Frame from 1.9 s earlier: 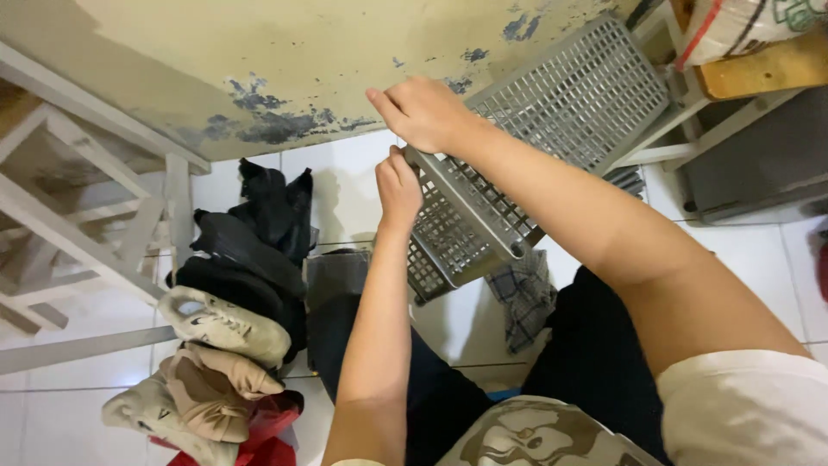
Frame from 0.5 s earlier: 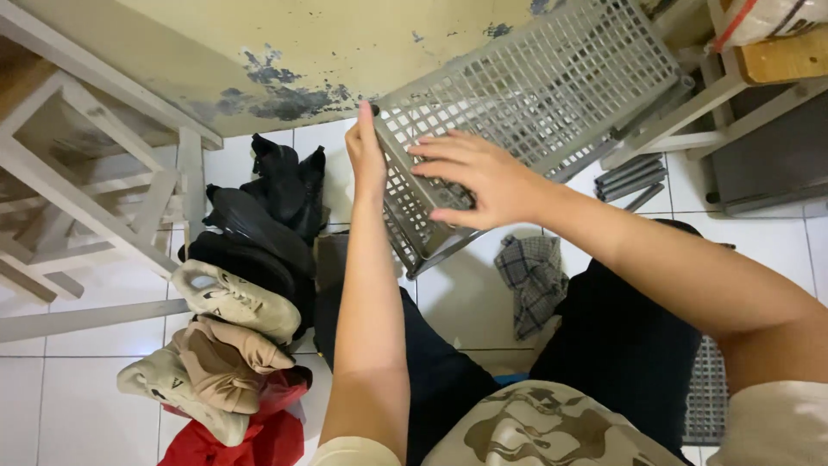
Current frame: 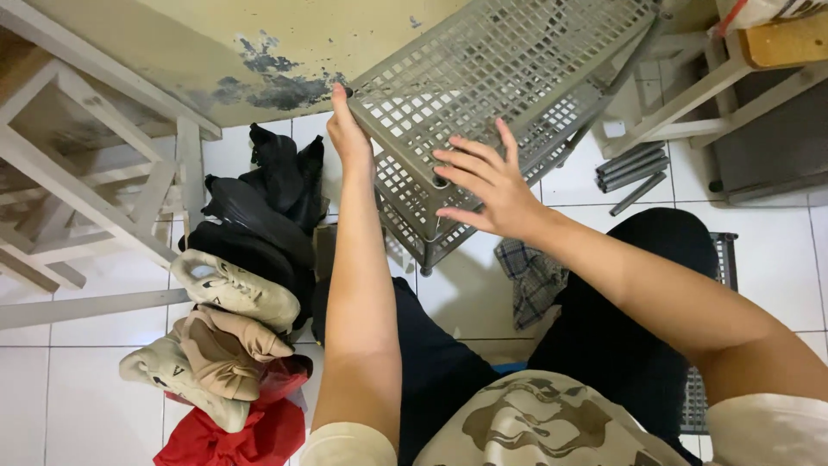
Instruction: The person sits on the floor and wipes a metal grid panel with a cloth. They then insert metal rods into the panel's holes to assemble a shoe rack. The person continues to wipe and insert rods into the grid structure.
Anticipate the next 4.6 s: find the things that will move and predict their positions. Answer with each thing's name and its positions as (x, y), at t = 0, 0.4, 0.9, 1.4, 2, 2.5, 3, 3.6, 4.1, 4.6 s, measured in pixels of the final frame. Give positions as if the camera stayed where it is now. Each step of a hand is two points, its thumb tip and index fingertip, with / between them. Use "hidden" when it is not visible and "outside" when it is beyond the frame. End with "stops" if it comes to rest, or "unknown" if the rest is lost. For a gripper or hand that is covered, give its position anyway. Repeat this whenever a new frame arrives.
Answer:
gray grid shoe rack: (498, 84) (494, 86) (491, 79) (483, 85) (474, 90) (478, 84) (470, 88) (460, 88) (447, 92) (459, 92)
left hand: (339, 86)/(350, 126) (335, 78)/(360, 98) (360, 124)/(351, 113) (498, 146)/(495, 130) (610, 114)/(596, 130) (600, 113)/(586, 134) (574, 126)/(572, 142) (588, 120)/(571, 130) (572, 137)/(582, 147) (605, 139)/(568, 155)
right hand: (435, 211)/(435, 170) (430, 204)/(438, 182) (454, 123)/(436, 110) (621, 113)/(645, 64) (600, 145)/(625, 123) (590, 140)/(594, 124) (597, 144)/(599, 129) (621, 110)/(581, 125) (589, 121)/(558, 137) (590, 129)/(571, 139)

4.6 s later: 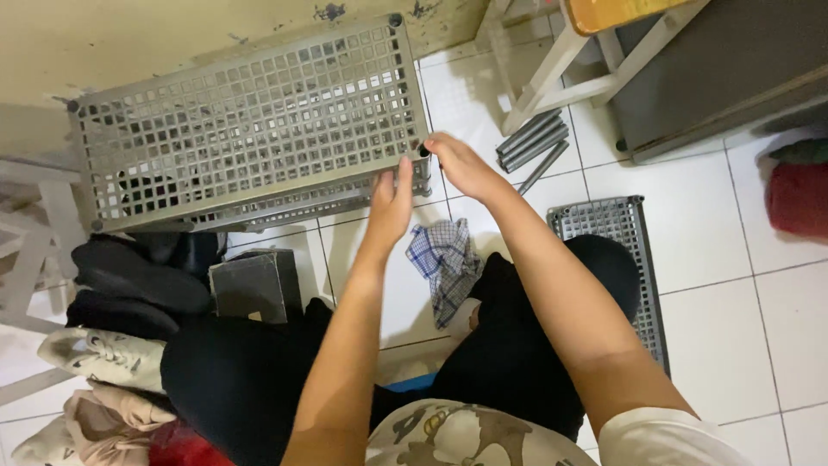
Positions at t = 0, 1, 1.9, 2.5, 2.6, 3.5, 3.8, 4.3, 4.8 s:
gray grid shoe rack: (252, 132) (249, 179) (242, 165) (244, 167) (243, 166) (259, 150) (274, 145) (290, 130) (312, 113)
left hand: (411, 160)/(403, 172) (411, 121)/(392, 127) (398, 122)/(378, 123) (402, 95)/(387, 127) (398, 90)/(386, 124) (399, 112)/(395, 76) (422, 140)/(404, 93) (384, 178)/(337, 120) (399, 173)/(372, 130)
right hand: (427, 137)/(419, 145) (415, 155)/(407, 119) (396, 152)/(388, 125) (406, 117)/(399, 136) (406, 114)/(400, 134) (418, 86)/(405, 92) (425, 84)/(421, 85) (435, 125)/(458, 89) (456, 106)/(469, 86)

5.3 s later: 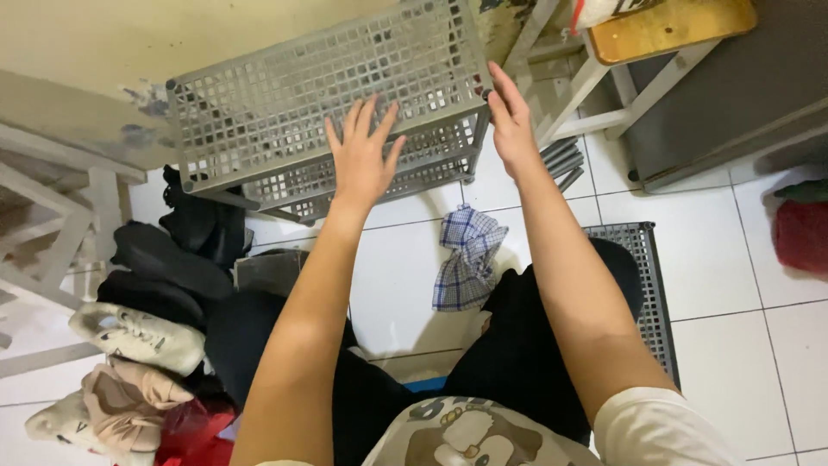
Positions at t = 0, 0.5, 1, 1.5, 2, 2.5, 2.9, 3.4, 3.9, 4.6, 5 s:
gray grid shoe rack: (330, 114) (364, 96) (352, 104) stops
blue and white checkered cloth: (468, 256) (468, 256) (468, 256) (468, 256) (468, 256) (468, 256) (468, 256) (500, 224) (528, 199) (540, 347) (544, 344)
gray metal rod: (569, 180) (569, 180) (569, 180) (569, 180) (569, 180) (568, 179) (562, 185) (515, 192) (487, 215) (497, 218) (473, 228)
left hand: (402, 137)/(397, 105) (377, 137)/(331, 102) (402, 147)/(391, 113) (533, 209)/(541, 188) (528, 228)/(530, 217) (510, 231)/(504, 222) (507, 210)/(506, 209) (490, 218)/(487, 221) (472, 196)/(475, 210) (485, 199)/(494, 188) (444, 172)/(443, 162)
right hand: (490, 91)/(492, 64) (494, 93)/(520, 65) (501, 125)/(529, 97) (541, 197)/(542, 186) (536, 227)/(532, 220) (524, 224)/(531, 209) (523, 221)/(525, 219) (469, 250)/(496, 224) (492, 209)/(503, 201) (507, 195)/(491, 166) (473, 228)/(471, 220)

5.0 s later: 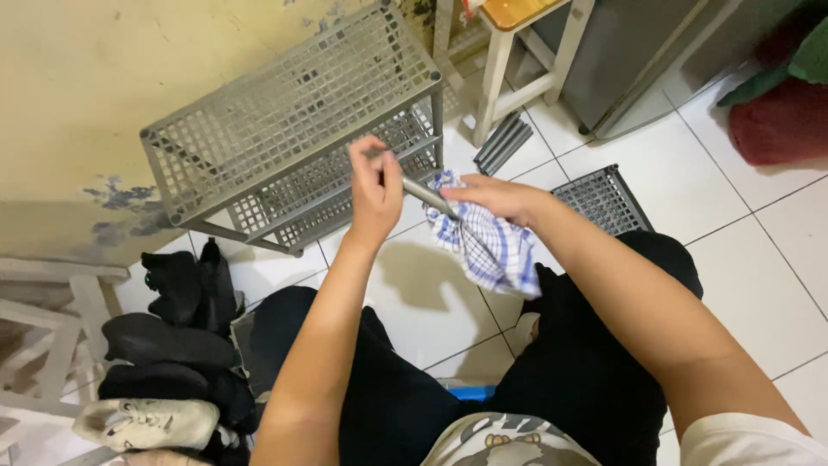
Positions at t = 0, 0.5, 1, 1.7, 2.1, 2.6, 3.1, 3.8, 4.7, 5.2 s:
blue and white checkered cloth: (489, 243) (452, 214) (457, 226) (435, 228) (448, 199) (446, 190) (418, 167) (468, 142) (448, 172) (439, 164)
gray metal rod: (424, 194) (399, 170) (389, 159) (375, 164) (364, 157) (315, 121) (391, 171) (403, 161) (403, 155) (407, 162)
left hand: (387, 158)/(383, 149) (384, 152)/(378, 136) (374, 148)/(369, 135) (381, 176)/(381, 164) (320, 141)/(308, 132) (325, 139)/(336, 144) (412, 191)/(410, 199) (401, 197)/(397, 192) (415, 186)/(409, 165) (412, 182)/(412, 179)
right hand: (429, 199)/(430, 198) (419, 196)/(416, 152) (413, 179)/(417, 192) (385, 189)/(387, 197) (409, 193)/(415, 191) (418, 176)/(422, 175) (409, 155)/(419, 157) (454, 109)/(469, 105) (438, 125)/(446, 144) (424, 135)/(432, 136)

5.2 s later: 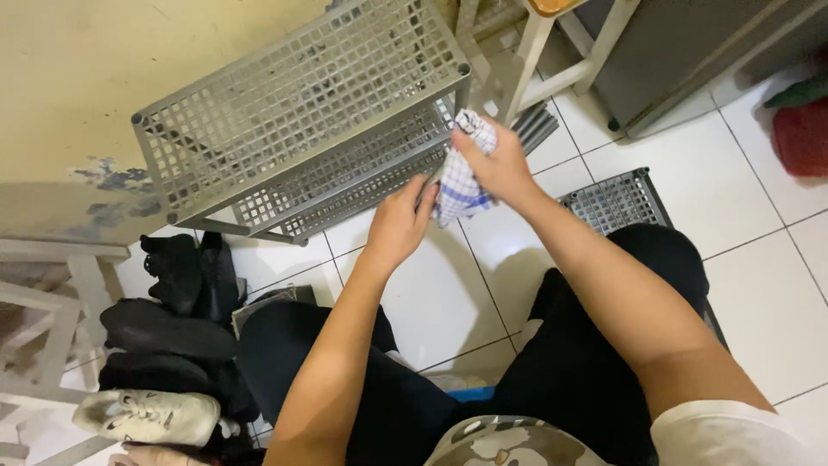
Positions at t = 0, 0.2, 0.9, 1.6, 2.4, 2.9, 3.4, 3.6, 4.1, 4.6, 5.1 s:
gray grid shoe rack: (304, 116) (304, 116) (304, 116) (304, 116) (304, 116) (304, 116) (301, 119) (289, 135) (285, 156) (280, 152) (281, 163)
blue and white checkered cloth: (464, 171) (491, 129) (468, 162) (435, 181) (490, 200) (501, 222) stops
gray metal rod: (436, 181) (425, 165) (418, 169) (411, 191) (409, 184) (462, 127) (551, 68) (536, 77) (510, 105) (451, 111) (448, 120)
left hand: (434, 191)/(434, 186) (429, 175)/(431, 165) (377, 155)/(385, 157) (396, 158)/(380, 146) (353, 153)/(336, 145) (415, 156)/(410, 155) (343, 142)/(347, 150) (322, 173)/(315, 187) (440, 178)/(435, 160) (443, 165)/(442, 148) (446, 170)/(440, 164)
right hand: (452, 139)/(459, 141) (489, 78)/(492, 81) (450, 192)/(439, 163) (425, 210)/(420, 181) (464, 174)/(463, 179) (450, 138)/(449, 141) (541, 65)/(540, 72) (523, 78)/(522, 84) (490, 121)/(490, 113) (438, 145)/(460, 140) (422, 152)/(419, 109)

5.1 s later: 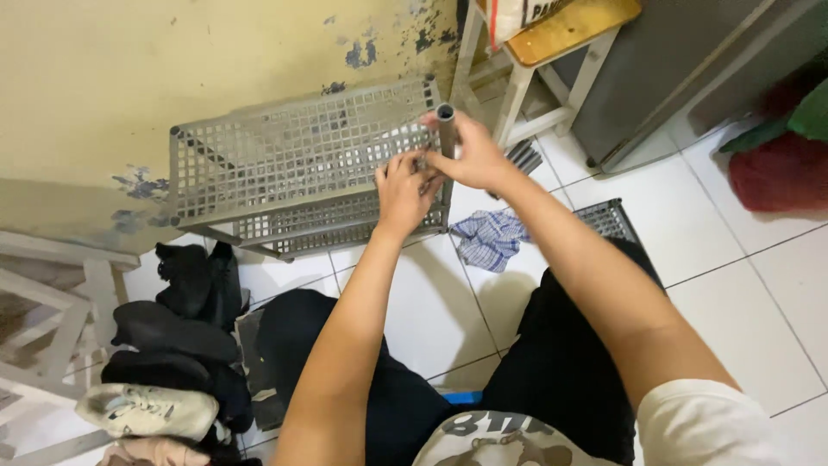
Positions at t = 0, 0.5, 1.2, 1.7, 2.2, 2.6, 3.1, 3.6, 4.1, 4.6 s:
gray grid shoe rack: (308, 162) (311, 158) (320, 156) (321, 153) (314, 157) (318, 152) (330, 150) (349, 133) (341, 136) (338, 143)
gray metal rod: (446, 137) (450, 130) (472, 126) (486, 121) (454, 125) (450, 127) (449, 126) (449, 126) (455, 123) (459, 122)
left hand: (443, 180)/(438, 175) (445, 177)/(441, 168) (456, 173)/(455, 159) (464, 171)/(466, 154) (443, 171)/(447, 158) (441, 174)/(439, 152) (455, 174)/(446, 155) (459, 158)/(449, 146) (447, 172)/(446, 166) (442, 166)/(439, 160)
right hand: (425, 157)/(423, 123) (430, 132)/(443, 140) (451, 130)/(465, 139) (464, 122)/(477, 127) (424, 125)/(439, 145) (432, 107)/(445, 137) (510, 104)/(456, 113) (474, 161)/(463, 150) (431, 119)/(438, 144) (448, 111)/(457, 138)

